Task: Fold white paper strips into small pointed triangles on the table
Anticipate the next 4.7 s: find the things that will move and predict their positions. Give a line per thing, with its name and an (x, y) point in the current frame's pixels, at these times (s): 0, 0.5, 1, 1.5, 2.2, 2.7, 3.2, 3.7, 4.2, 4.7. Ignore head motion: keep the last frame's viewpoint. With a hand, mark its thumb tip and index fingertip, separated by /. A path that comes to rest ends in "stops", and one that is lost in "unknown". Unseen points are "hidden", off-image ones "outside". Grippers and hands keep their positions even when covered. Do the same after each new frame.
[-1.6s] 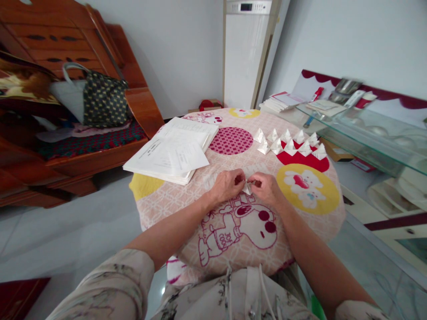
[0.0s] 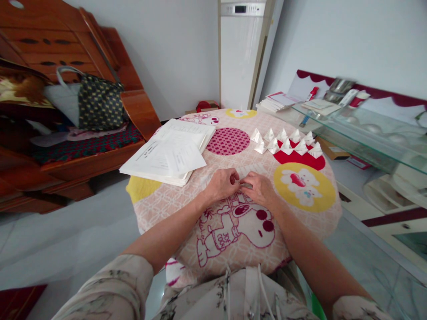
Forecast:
folded white paper triangle: (240, 188) (240, 186) (247, 187) (248, 187) (248, 185) (249, 186) (248, 187) (248, 187) (246, 184) (243, 181)
left hand: (238, 184)/(238, 182) (235, 182)/(241, 179) (241, 185)/(244, 181) (241, 186)/(243, 187) (241, 185)/(242, 188) (241, 185)/(242, 188) (241, 185)/(242, 188) (242, 186)/(243, 188) (232, 163)/(235, 165) (232, 165)/(235, 166)
right hand: (239, 187)/(239, 186) (240, 187)/(239, 186) (252, 184)/(246, 182) (252, 182)/(249, 183) (254, 182)/(250, 183) (256, 186)/(249, 182) (253, 184)/(257, 190) (254, 184)/(261, 191) (260, 177)/(257, 178) (257, 184)/(252, 184)

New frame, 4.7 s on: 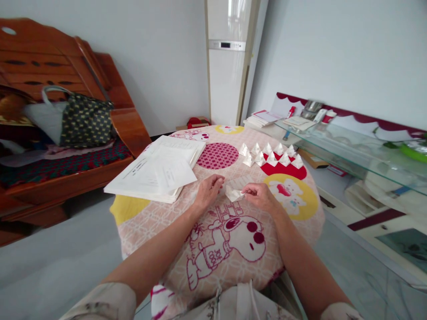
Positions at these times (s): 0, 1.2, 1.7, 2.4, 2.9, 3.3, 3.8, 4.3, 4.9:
folded white paper triangle: (234, 194) (256, 173) stops
small white paper sheet: (176, 175) (176, 175) (176, 175) (176, 175) (174, 173) (175, 172) (213, 164) (223, 175) (223, 180)
left hand: (222, 179)/(225, 180) (222, 185)/(224, 182) (221, 185)/(224, 182) (203, 183)/(209, 176) (188, 178)/(190, 179) (190, 180)/(192, 177) (211, 175)/(210, 178) (216, 179)/(216, 179) (218, 190)/(216, 166)
right hand: (247, 196)/(243, 196) (263, 179)/(258, 182) (264, 179)/(259, 183) (240, 193)/(241, 198) (241, 193)/(242, 198) (240, 193)/(242, 198) (236, 193)/(237, 194) (236, 190)/(234, 177) (245, 189)/(239, 188)

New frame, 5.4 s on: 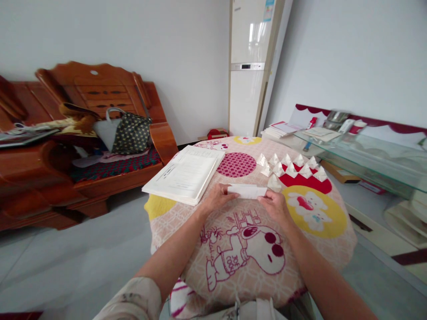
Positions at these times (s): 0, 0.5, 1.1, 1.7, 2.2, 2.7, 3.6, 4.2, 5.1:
small white paper sheet: (247, 191) (244, 202) (245, 207) (245, 207) (245, 208) (245, 207) (247, 207) (249, 208) (243, 206)
right hand: (259, 198)/(260, 200) (258, 203)/(263, 209) (260, 208)/(257, 200) (261, 210)/(257, 211) (261, 210)/(258, 212) (261, 210)/(258, 212) (261, 210)/(258, 210) (261, 210)/(258, 210) (247, 208)/(245, 213)

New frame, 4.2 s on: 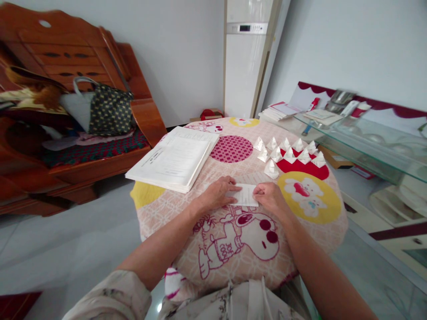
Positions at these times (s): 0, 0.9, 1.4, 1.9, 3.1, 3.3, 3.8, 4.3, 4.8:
small white paper sheet: (244, 195) (238, 193) (239, 192) (241, 194) (236, 194) (234, 194) (238, 194) (239, 195) (239, 183)
left hand: (236, 201)/(242, 190) (232, 201)/(240, 194) (232, 202)/(240, 195) (233, 202)/(242, 191) (220, 201)/(236, 190) (217, 200)/(234, 191) (230, 187)/(236, 181) (228, 189)/(230, 185) (232, 179)/(228, 179)
right hand: (256, 196)/(253, 196) (242, 195)/(239, 200) (239, 203)/(238, 205) (251, 206)/(248, 206) (243, 202)/(241, 206) (238, 202)/(240, 204) (252, 201)/(248, 202) (254, 190)/(253, 191) (253, 183)/(254, 185)

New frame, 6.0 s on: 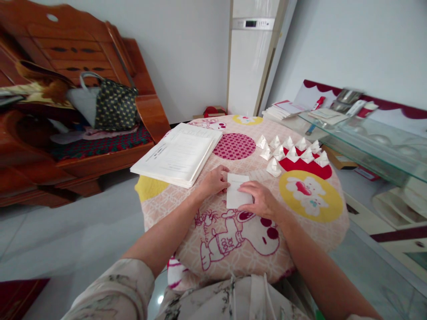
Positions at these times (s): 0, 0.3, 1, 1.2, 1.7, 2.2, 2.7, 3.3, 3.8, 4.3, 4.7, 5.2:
left hand: (227, 186)/(229, 174) (227, 183)/(234, 175) (241, 189)/(240, 192) (239, 199)/(241, 193) (236, 192)/(230, 196) (233, 184)/(230, 186) (229, 184)/(230, 174) (229, 184)/(230, 174) (229, 184)/(230, 173) (229, 184)/(237, 177) (237, 187)/(242, 186) (237, 192)/(243, 186)
right hand: (238, 206)/(237, 192) (238, 210)/(237, 199) (250, 194)/(242, 194) (249, 192)/(243, 193) (250, 193)/(254, 199) (250, 189)/(249, 181) (250, 190)/(247, 187) stops

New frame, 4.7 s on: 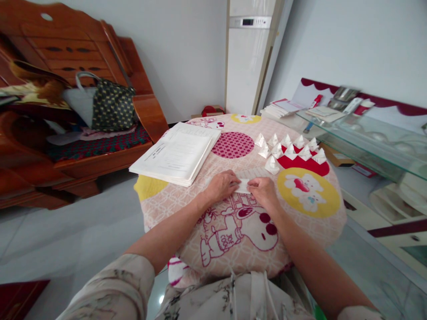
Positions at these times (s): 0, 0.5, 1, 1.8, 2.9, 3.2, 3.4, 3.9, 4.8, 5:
small white paper sheet: (243, 186) (243, 186) (240, 186) (240, 186) (238, 183) (239, 180) (239, 183) (238, 186) (233, 183) (237, 184)
left hand: (236, 186)/(241, 184) (236, 190)/(242, 185) (236, 191)/(242, 184) (237, 191)/(242, 183) (236, 182)/(237, 180) (239, 181)/(236, 180) (243, 178)/(239, 180) (244, 175)/(241, 177) (237, 168)/(231, 172) (240, 171)/(234, 175)
right hand: (249, 188)/(246, 185) (247, 188)/(246, 185) (243, 191)/(242, 191) (243, 191)/(245, 191) (248, 183)/(249, 181) (250, 180)/(251, 184) (248, 182)/(250, 187) (248, 181)/(249, 186) stops

